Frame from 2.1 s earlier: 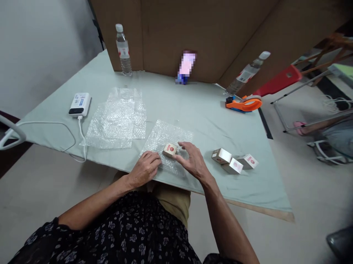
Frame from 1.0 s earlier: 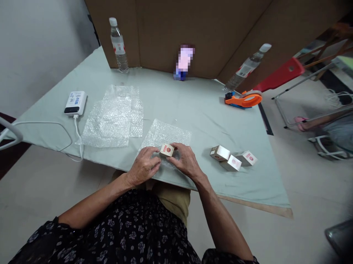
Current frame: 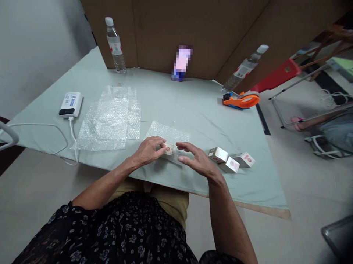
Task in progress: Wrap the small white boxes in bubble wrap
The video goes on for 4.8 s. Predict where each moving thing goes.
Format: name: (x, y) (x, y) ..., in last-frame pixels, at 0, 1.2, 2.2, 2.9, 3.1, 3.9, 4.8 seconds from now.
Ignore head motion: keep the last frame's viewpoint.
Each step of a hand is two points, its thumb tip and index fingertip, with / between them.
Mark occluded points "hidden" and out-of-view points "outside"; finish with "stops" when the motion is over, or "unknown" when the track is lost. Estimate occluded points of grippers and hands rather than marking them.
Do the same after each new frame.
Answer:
clear bubble wrap sheet: (168, 143) (167, 144) (172, 146) (176, 148) (176, 148) (173, 145) (170, 144)
left hand: (166, 148)/(164, 151) (156, 148)/(159, 140) (156, 147)/(153, 147) (161, 161)/(169, 158) (162, 159)/(169, 156) (166, 156)/(168, 156) (169, 151)/(170, 144)
right hand: (176, 154)/(174, 144) (167, 156)/(163, 152) (167, 155)/(162, 152) (186, 164)/(188, 156) (185, 163)/(194, 155) (173, 151)/(178, 143) (169, 160)/(168, 137)

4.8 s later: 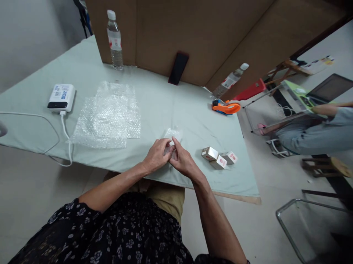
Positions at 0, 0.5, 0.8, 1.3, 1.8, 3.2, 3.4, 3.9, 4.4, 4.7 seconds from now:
small white box with red logo: (169, 149) (173, 153) (172, 153) (172, 154) (170, 154) (168, 156) (168, 155) (168, 154) (170, 153) (202, 134)
clear bubble wrap sheet: (172, 143) (174, 144) (173, 144) (174, 148) (171, 152) (169, 154) (168, 154) (168, 153) (171, 153) (202, 134)
left hand: (171, 150)/(172, 143) (170, 152)/(177, 147) (171, 152)/(175, 151) (169, 153)/(175, 151) (166, 151)/(170, 142) (169, 154)/(170, 137) (169, 152)/(170, 137) (168, 147)/(170, 137) (169, 145)/(169, 137) (167, 151)/(168, 141)
right hand: (170, 158)/(170, 136) (178, 145)/(174, 146) (180, 142)/(179, 139) (175, 136)/(175, 139) (172, 149)/(168, 148) (174, 143)/(172, 144) (173, 144)/(172, 145) (172, 146)/(168, 147) (169, 158)/(168, 146) (198, 138)/(200, 130)

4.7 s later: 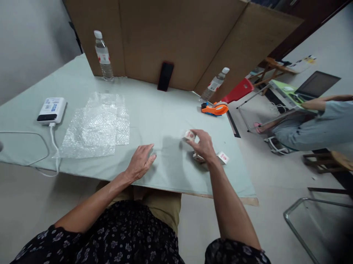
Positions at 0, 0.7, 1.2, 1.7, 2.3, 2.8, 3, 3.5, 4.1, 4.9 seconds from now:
small white box with red logo: (197, 157) (197, 157) (197, 157) (197, 157) (197, 157) (193, 152) (166, 158) (159, 154) stops
clear bubble wrap sheet: (90, 131) (90, 131) (85, 129) (82, 131) (150, 152) (160, 156) (159, 156) (153, 155) (157, 155) (164, 146)
left hand: (155, 155)/(156, 146) (135, 160)/(138, 153) (94, 164)/(97, 163) (82, 161)/(90, 160) (133, 162)/(131, 151) (140, 170)/(140, 155) (141, 169)/(141, 159) (140, 169)/(142, 160) (144, 175)/(151, 172) (157, 152)/(156, 152)
right hand: (186, 141)/(187, 133) (165, 143)/(163, 140) (111, 148)/(110, 151) (106, 149)/(105, 151) (165, 178)/(164, 175) (188, 153)/(192, 148) (166, 155)/(166, 152) (159, 158)/(159, 149) (158, 159)/(160, 147) (166, 153)/(167, 155)

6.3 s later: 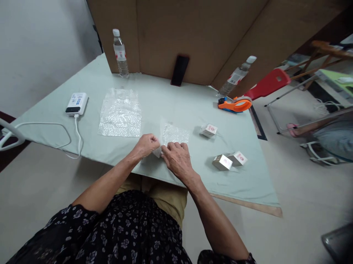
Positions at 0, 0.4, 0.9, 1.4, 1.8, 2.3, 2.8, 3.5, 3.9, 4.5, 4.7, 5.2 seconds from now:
small white box with red logo: (160, 151) (170, 153) (170, 154) (168, 152) (165, 151) (168, 153) (169, 154) (168, 153) (167, 152) (165, 156) stops
clear bubble wrap sheet: (171, 139) (177, 143) (175, 145) (170, 141) (166, 141) (168, 141) (169, 142) (168, 149) (167, 150) (165, 154) stops
left hand: (158, 145)/(157, 145) (167, 151)/(168, 153) (169, 152)/(168, 153) (169, 154)/(171, 147) (170, 147)/(169, 143) (167, 152)/(174, 142) (168, 152)/(173, 151) (165, 153)/(166, 139) (164, 149)/(167, 147) (163, 158)/(168, 146) (163, 159)/(168, 150) (163, 157)/(168, 145)
right hand: (164, 154)/(163, 151) (187, 160)/(190, 155) (180, 153)/(186, 147) (172, 152)/(170, 142) (170, 155)/(166, 138) (177, 146)/(176, 134) (174, 136)/(176, 133) (169, 150)/(167, 150) (169, 157)/(167, 148) (167, 153)/(168, 153) (164, 158)/(168, 157) (168, 142)/(168, 145)

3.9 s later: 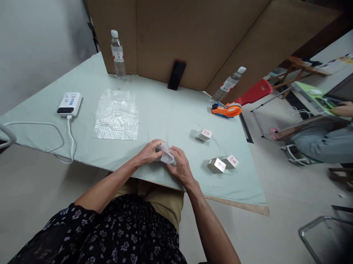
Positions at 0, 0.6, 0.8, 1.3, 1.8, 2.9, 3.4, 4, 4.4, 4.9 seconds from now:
small white box with red logo: (166, 156) (164, 160) (164, 160) (163, 162) (163, 161) (195, 128) stops
clear bubble wrap sheet: (166, 154) (164, 158) (164, 158) (163, 159) (163, 161) (194, 128) stops
left hand: (163, 152)/(165, 150) (162, 162)/(167, 150) (162, 163)/(167, 154) (161, 161)/(166, 148) (164, 157)/(165, 152) (162, 165)/(168, 156) (163, 164)/(168, 159) (162, 166)/(167, 162) (134, 142)/(132, 132) (124, 138)/(120, 126)
right hand: (167, 161)/(166, 152) (166, 157)/(167, 157) (163, 162)/(167, 160) (167, 146)/(167, 148) (159, 169)/(162, 153) (192, 131)/(194, 122) (192, 131)/(193, 124) (193, 130)/(196, 122) (190, 141)/(191, 134) (145, 150)/(141, 144)

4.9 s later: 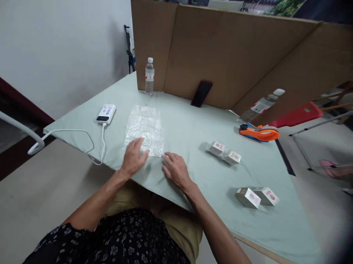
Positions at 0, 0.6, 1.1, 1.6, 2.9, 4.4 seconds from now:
small white box with red logo: (249, 198) (249, 198) (255, 203) (207, 181) (178, 166) (176, 168)
clear bubble wrap sheet: (144, 136) (167, 159) (176, 166) (175, 166) (175, 159) (176, 157)
left hand: (146, 150)/(144, 139) (135, 134)/(132, 128) (168, 186)/(173, 175) (160, 186)/(164, 181) (164, 171)/(166, 173) (173, 165)/(174, 161)
right hand: (164, 165)/(161, 158) (189, 184)/(184, 183) (245, 206)/(250, 194) (203, 181)/(205, 173) (177, 170)/(175, 160) (177, 175)/(171, 167)

